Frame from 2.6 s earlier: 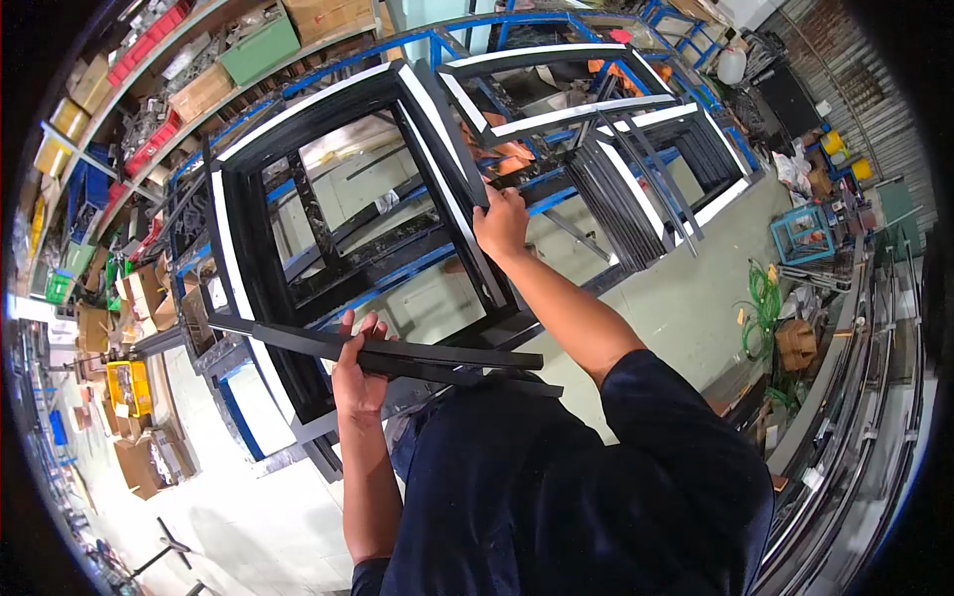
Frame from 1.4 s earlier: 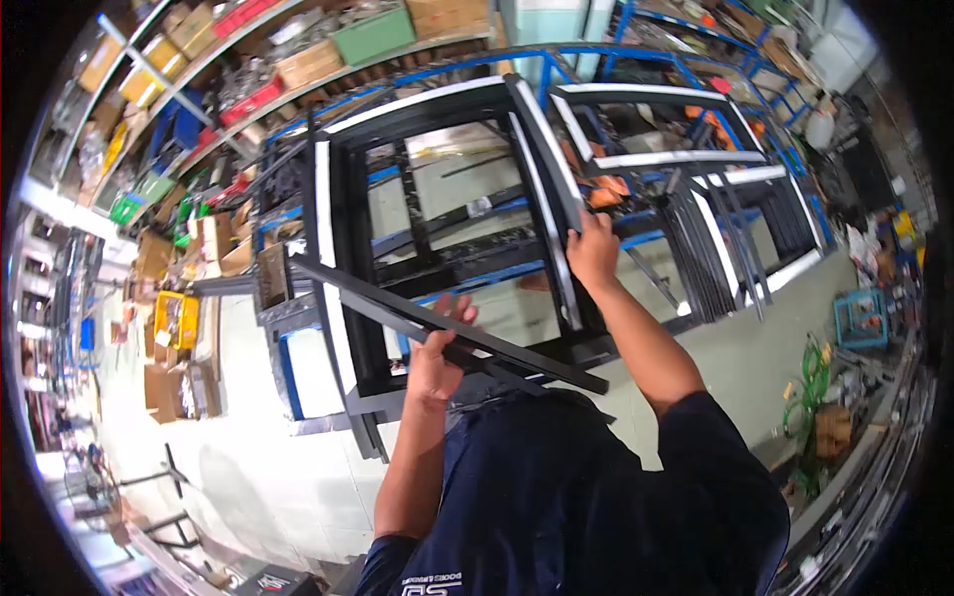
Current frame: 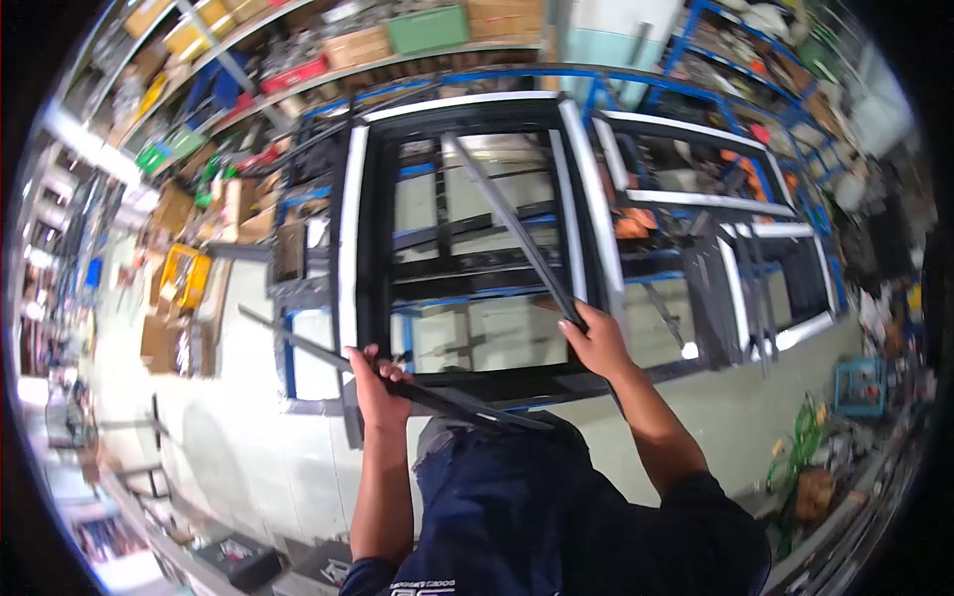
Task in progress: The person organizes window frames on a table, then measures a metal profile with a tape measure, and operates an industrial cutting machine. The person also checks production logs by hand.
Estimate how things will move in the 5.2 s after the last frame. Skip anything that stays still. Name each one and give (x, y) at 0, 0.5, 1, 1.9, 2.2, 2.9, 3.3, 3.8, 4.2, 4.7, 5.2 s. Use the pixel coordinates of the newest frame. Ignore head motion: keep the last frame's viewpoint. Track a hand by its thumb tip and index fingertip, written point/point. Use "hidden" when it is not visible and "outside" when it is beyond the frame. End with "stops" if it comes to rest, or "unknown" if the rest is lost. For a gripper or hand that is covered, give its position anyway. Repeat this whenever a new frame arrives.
bunch of short black profile strips: (391, 380) (251, 411) (247, 355) (299, 307) (301, 318) (306, 343) (309, 358) (309, 358) (309, 358) (309, 358) hidden
long black profile strip: (552, 283) (454, 297) (328, 279) (341, 283) (341, 283) (341, 283) (341, 283) (341, 283) (341, 283) hidden hidden
left hand: (343, 349)/(373, 351) (208, 373)/(241, 374) (256, 348)/(261, 355) (310, 357)/(288, 346) (305, 372)/(286, 362) (509, 390)/(484, 369) (455, 484)/(446, 475) (494, 570)/(492, 567) (408, 593)/(402, 586) outside outside
right hand: (565, 323)/(571, 302) (467, 362)/(470, 350) (295, 322)/(309, 317) (249, 383)/(256, 369) (242, 382)/(239, 360) outside/(646, 592) outside (502, 561)/(494, 557) outside (429, 548)/(423, 525) (326, 572)/(325, 561)

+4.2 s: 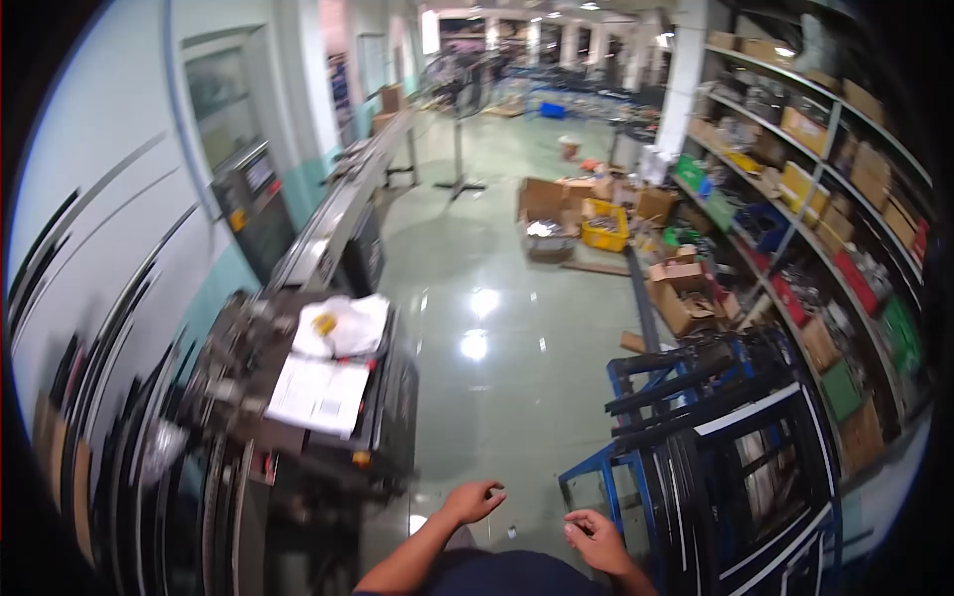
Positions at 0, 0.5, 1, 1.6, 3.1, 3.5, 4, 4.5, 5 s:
yellow tape measure: (324, 323) (324, 323) (324, 323) (323, 320) (319, 390) stops
left hand: (504, 495)/(498, 486) (421, 424)/(420, 418) (365, 353)/(358, 346) (318, 314)/(310, 309) (357, 335)/(340, 344) (359, 336)/(341, 345) (359, 337)/(341, 345) (358, 337)/(340, 345) (355, 334)/(335, 338)
right hand: (567, 528)/(567, 519) (516, 507)/(528, 499) (464, 392)/(465, 389) (345, 319)/(336, 310) (363, 312)/(355, 295) stops

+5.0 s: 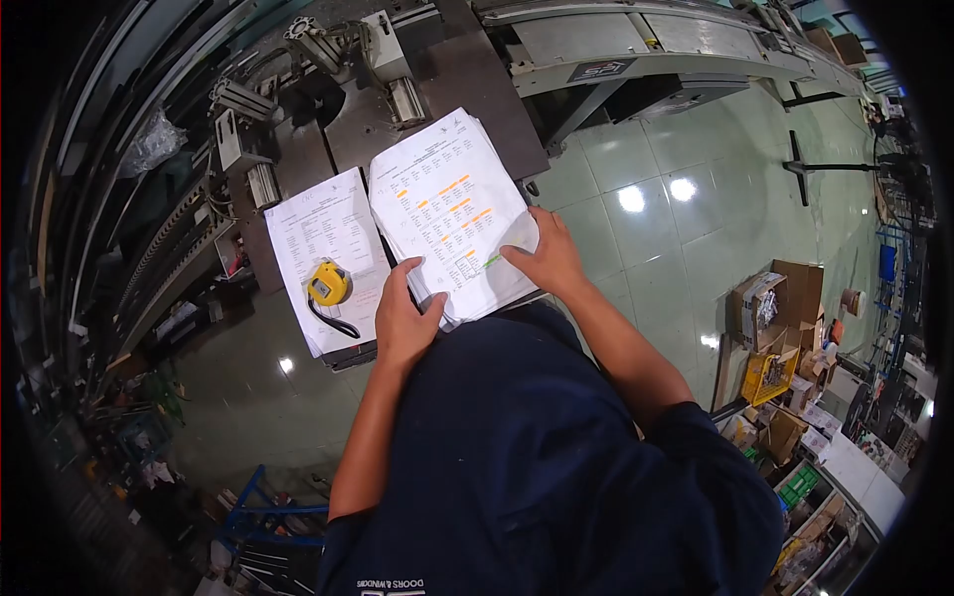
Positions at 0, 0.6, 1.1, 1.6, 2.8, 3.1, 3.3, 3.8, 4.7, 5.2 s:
stack of highlighted production logs: (450, 216) (452, 216) (443, 219) (451, 199) (414, 220) (411, 239) (410, 234) stops
left hand: (439, 296)/(414, 261) (438, 299)/(418, 265) (438, 282)/(420, 255) (474, 301)/(426, 235) (383, 271)/(399, 261) (384, 273)/(386, 259) (382, 265)/(385, 250) (380, 270)/(387, 262) stops
right hand: (507, 250)/(534, 210) (512, 242)/(533, 205) (489, 263)/(512, 220) (462, 287)/(456, 271) (413, 311)/(407, 275) (470, 270)/(478, 217) (475, 275)/(484, 220) (456, 289)/(467, 225) (444, 300)/(445, 237) (441, 294)/(437, 243)

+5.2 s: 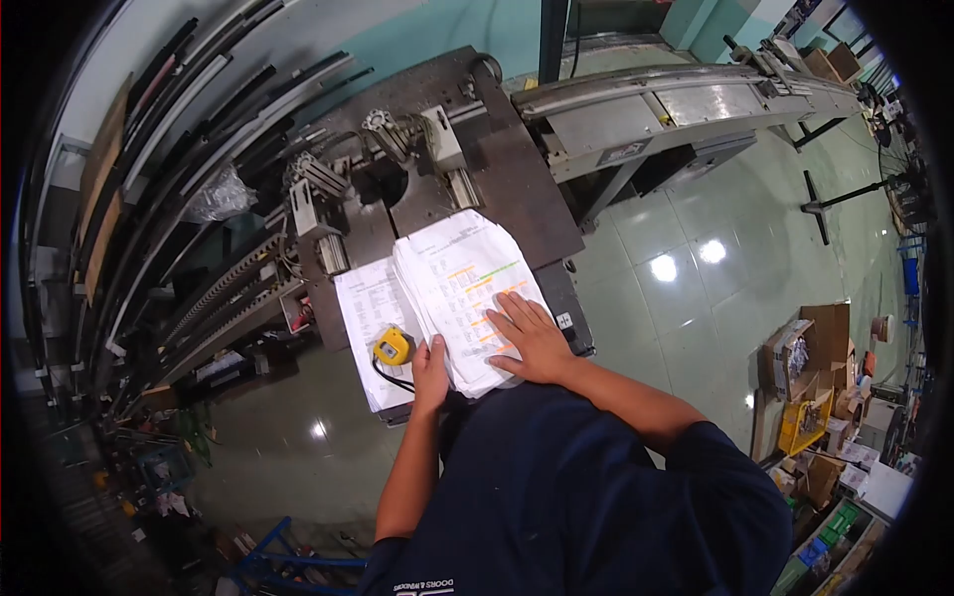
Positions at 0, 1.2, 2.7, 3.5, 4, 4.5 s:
stack of highlighted production logs: (470, 301) (477, 302) (489, 290) (485, 281) stops
left hand: (438, 337)/(444, 330) (452, 342)/(433, 353) (449, 333)/(447, 341) (558, 272)/(568, 253) (539, 304)/(544, 288) (487, 350)/(488, 330)
right hand: (496, 357)/(493, 314) (574, 276)/(560, 280) (590, 273)/(564, 270) (618, 293)/(572, 261) (601, 255)/(598, 248) (615, 235)/(605, 234)

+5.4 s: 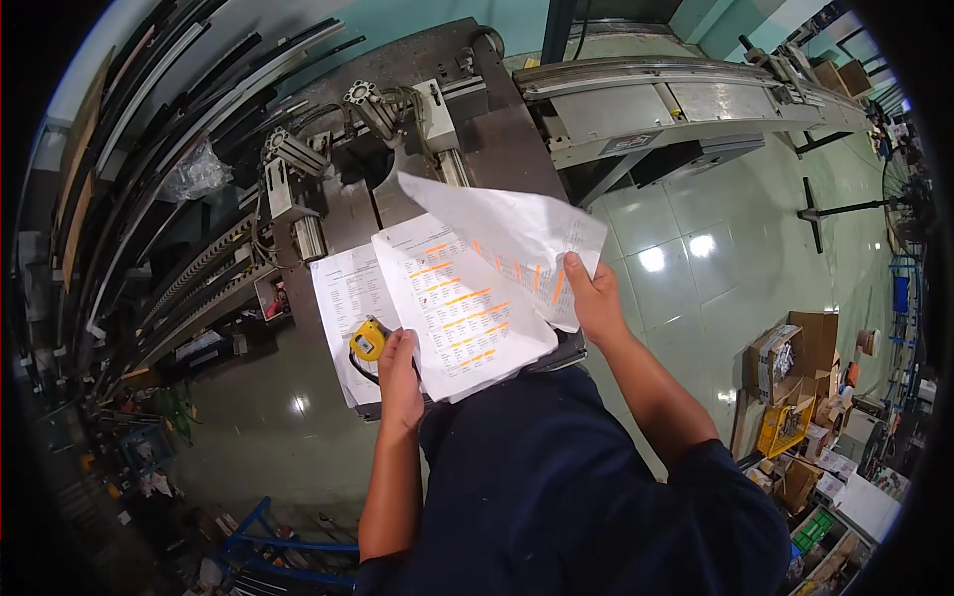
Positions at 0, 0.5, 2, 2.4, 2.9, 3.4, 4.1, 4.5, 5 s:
stack of highlighted production logs: (465, 298) (468, 296) (460, 305) (452, 307) (445, 326) (403, 340) (219, 558) (316, 476) (318, 450)
left hand: (405, 331)/(418, 324) (423, 343)/(416, 338) (440, 346)/(427, 318) (402, 353)/(381, 321) (434, 367)/(436, 352) (419, 398)/(413, 383) (196, 570)/(205, 579) (278, 565)/(293, 558) (196, 485)/(206, 465)
right hand: (567, 256)/(553, 259) (575, 248)/(560, 248) (512, 297)/(510, 268) (558, 296)/(549, 274) (531, 302)/(523, 287) (496, 345)/(479, 324) (494, 316)/(485, 293) (363, 484)/(305, 376) (406, 432)/(380, 375)

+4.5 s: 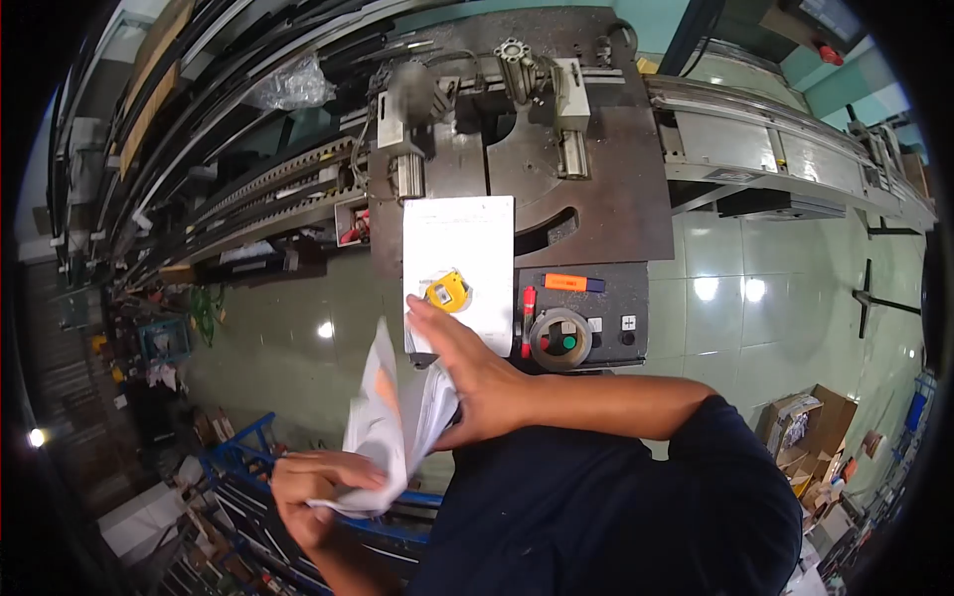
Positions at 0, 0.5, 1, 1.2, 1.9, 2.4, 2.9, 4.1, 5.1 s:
yellow tape measure: (447, 292) (447, 292) (447, 292) (447, 292) (447, 292) (447, 292) (347, 288) (368, 337) (506, 571)
stack of highlighted production logs: (395, 425) (420, 403) (343, 439) (331, 436) (334, 395) (491, 300) (467, 268) (414, 291) hidden
gray tape roll: (560, 340) (560, 340) (560, 340) (560, 340) (560, 340) hidden hidden (461, 315) hidden
left hand: (332, 514)/(339, 504) (280, 428)/(287, 400) (275, 491)/(289, 469) (233, 452)/(251, 458) (268, 301)/(320, 279) (398, 248)/(412, 242) (333, 296)/(338, 265) (345, 344)/(365, 311) (501, 586)/(520, 576)
right hand: (428, 438)/(410, 319) (488, 396)/(481, 335) (387, 401)/(368, 293) (380, 408)/(341, 321) (391, 404)/(391, 275) (542, 350)/(557, 320) (526, 312)/(536, 284) (391, 363)/(386, 324) (481, 575)/(519, 595)

